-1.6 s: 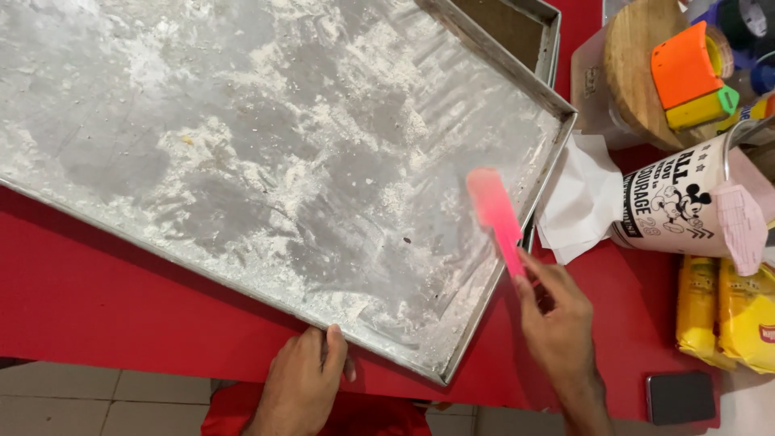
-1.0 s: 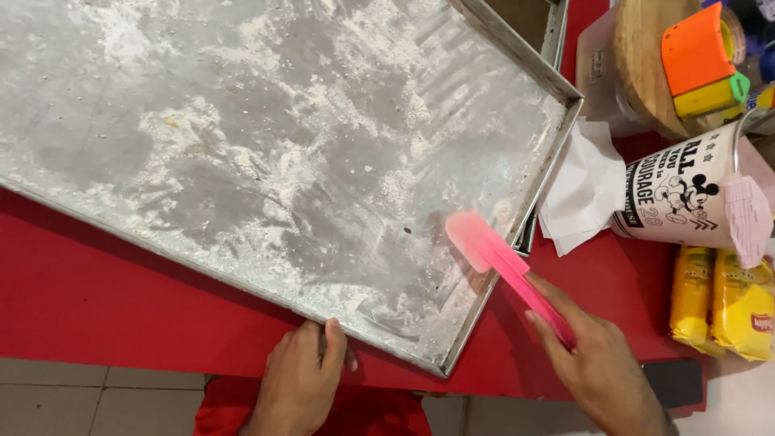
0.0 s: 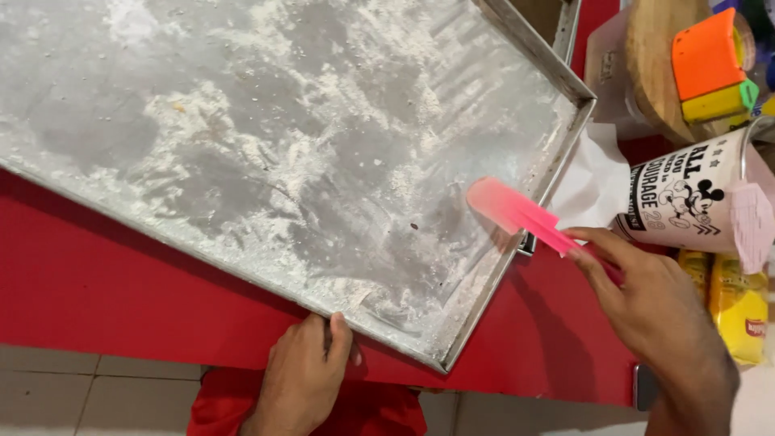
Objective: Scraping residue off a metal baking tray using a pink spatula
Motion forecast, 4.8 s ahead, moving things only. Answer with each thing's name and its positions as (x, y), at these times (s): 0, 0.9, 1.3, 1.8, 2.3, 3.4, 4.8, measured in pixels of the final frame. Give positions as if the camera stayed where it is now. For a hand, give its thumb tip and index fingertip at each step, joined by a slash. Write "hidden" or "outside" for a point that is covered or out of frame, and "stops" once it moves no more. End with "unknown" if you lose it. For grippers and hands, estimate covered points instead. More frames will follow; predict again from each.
pink spatula: (535, 220) (505, 231) (512, 226) (515, 219) (511, 211) (485, 222) (493, 214)
left hand: (341, 318)/(329, 361) (341, 318)/(331, 357) (341, 318)/(334, 359) (343, 317)/(345, 359) (342, 317)/(351, 360) (342, 319)/(332, 359) (340, 317)/(338, 354)
right hand: (575, 254)/(569, 235) (514, 254)/(505, 218) (516, 245)/(512, 214) (513, 224)/(507, 224) (495, 214)/(501, 210) (475, 225)/(476, 225) (479, 213)/(490, 221)

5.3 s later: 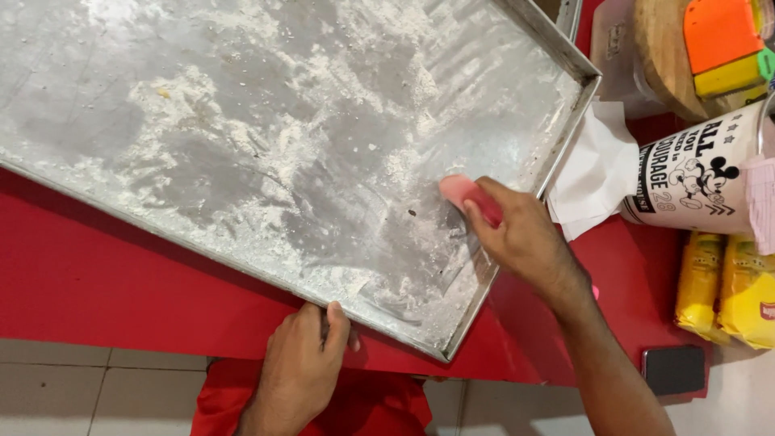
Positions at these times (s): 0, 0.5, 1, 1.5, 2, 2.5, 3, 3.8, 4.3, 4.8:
pink spatula: (484, 203) (488, 201) (485, 201) (492, 192) (482, 203) (475, 205) (476, 210) (510, 197) (499, 200) (492, 209)
left hand: (337, 307)/(333, 345) (338, 307)/(333, 347) (337, 307)/(330, 346) (338, 305)/(334, 345) (338, 307)/(330, 346) (337, 307)/(328, 344) (337, 308)/(327, 345) (337, 306)/(351, 348) stops
right hand: (467, 203)/(477, 211) (469, 201)/(468, 196) (469, 203)/(480, 212) (472, 191)/(471, 190) (464, 204)/(465, 205) (461, 204)/(477, 214) (458, 210)/(472, 223) (497, 196)/(514, 212) (482, 199)/(489, 210) (473, 207)/(477, 197)

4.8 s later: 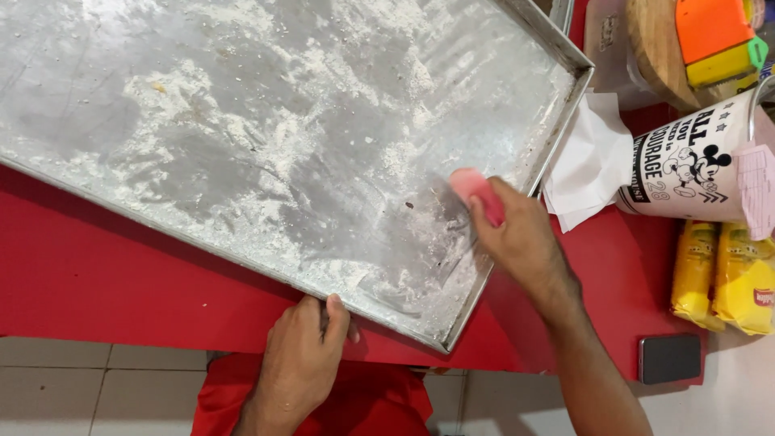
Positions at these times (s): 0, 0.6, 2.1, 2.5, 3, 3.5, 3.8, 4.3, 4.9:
pink spatula: (488, 201) (502, 185) (482, 201) (484, 193) (482, 194) (489, 187) (526, 171) (479, 192) (467, 191)
left hand: (337, 298)/(348, 343) (336, 299)/(339, 343) (337, 298)/(351, 342) (336, 298)/(336, 337) (337, 298)/(353, 344) (335, 300)/(338, 342) (337, 299)/(328, 341) (336, 297)/(357, 347) (339, 299)/(337, 343)
right hand: (469, 199)/(474, 190) (488, 181)/(504, 204) (464, 204)/(467, 208) (465, 191)/(473, 201) (464, 193)/(466, 196) (471, 185)/(481, 172) (515, 167)/(532, 191) (463, 189)/(469, 183) (450, 192)/(456, 207)

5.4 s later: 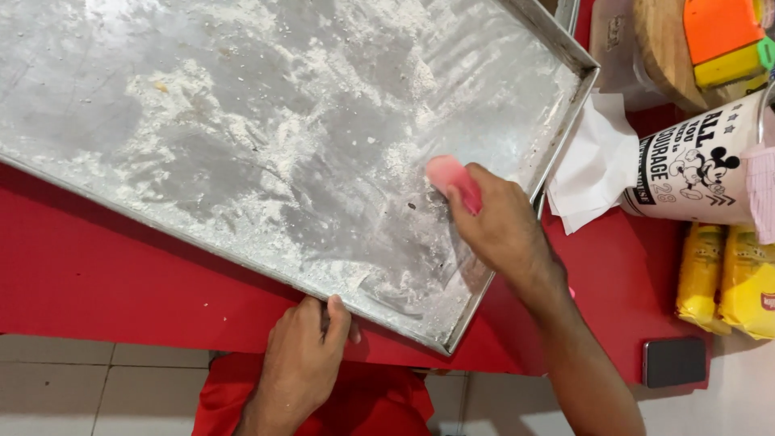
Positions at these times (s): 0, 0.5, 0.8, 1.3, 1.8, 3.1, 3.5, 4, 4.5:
pink spatula: (466, 189) (472, 203) (461, 216) (488, 204) (469, 234) (496, 214) (526, 196) (552, 171) (532, 198)
left hand: (338, 299)/(351, 343) (339, 298)/(331, 339) (338, 298)/(357, 345) (337, 300)/(350, 347) (335, 299)/(354, 347) (339, 298)/(341, 342) (336, 298)/(355, 347) stops
right hand: (451, 189)/(471, 206) (455, 206)/(458, 208) (444, 218)/(460, 233) (473, 203)/(483, 205) (455, 238)/(471, 243) (489, 213)/(487, 206) (512, 200)/(517, 170) (546, 169)/(546, 145) (521, 198)/(518, 176)

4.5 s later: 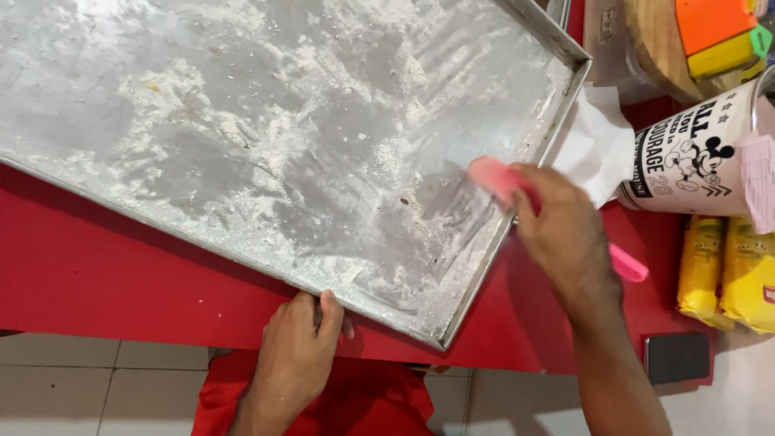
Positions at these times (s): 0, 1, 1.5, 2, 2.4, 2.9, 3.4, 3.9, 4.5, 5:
pink spatula: (524, 191) (536, 178) (526, 180) (515, 189) (512, 187) (546, 137) (535, 148) (524, 162) (514, 188) (500, 209)
right hand: (513, 192)/(511, 170) (526, 178)/(527, 153) (517, 178)/(517, 153) (499, 189)/(501, 167) (500, 191)/(499, 163) (538, 136)/(540, 111) (523, 147)/(523, 123) (510, 166)/(508, 136) (500, 188)/(502, 166) (482, 211)/(477, 175)

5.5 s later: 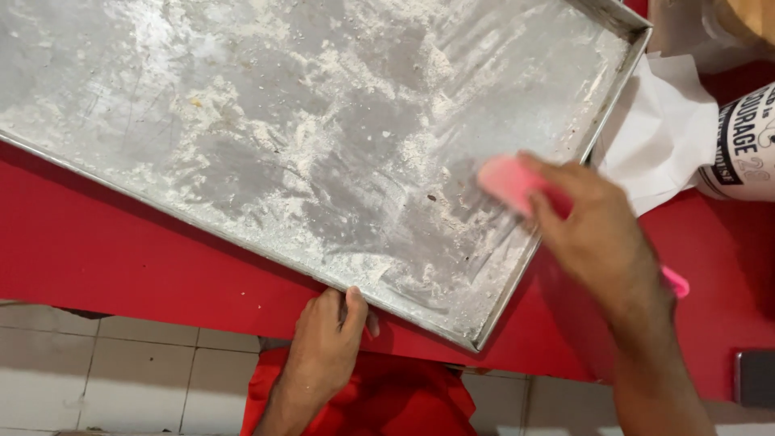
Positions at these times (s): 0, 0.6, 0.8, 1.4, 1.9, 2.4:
pink spatula: (545, 195) (572, 177) (543, 191) (574, 223) (581, 232) (572, 277)
left hand: (355, 289)/(376, 338) (355, 290)/(374, 339) (357, 288)/(376, 340) (355, 286)/(366, 343) (353, 287)/(359, 349) (355, 306)/(352, 322)
right hand: (531, 199)/(522, 153) (557, 178)/(555, 133) (536, 189)/(529, 144) (561, 218)/(559, 169) (564, 231)/(576, 186) (580, 263)/(584, 248)

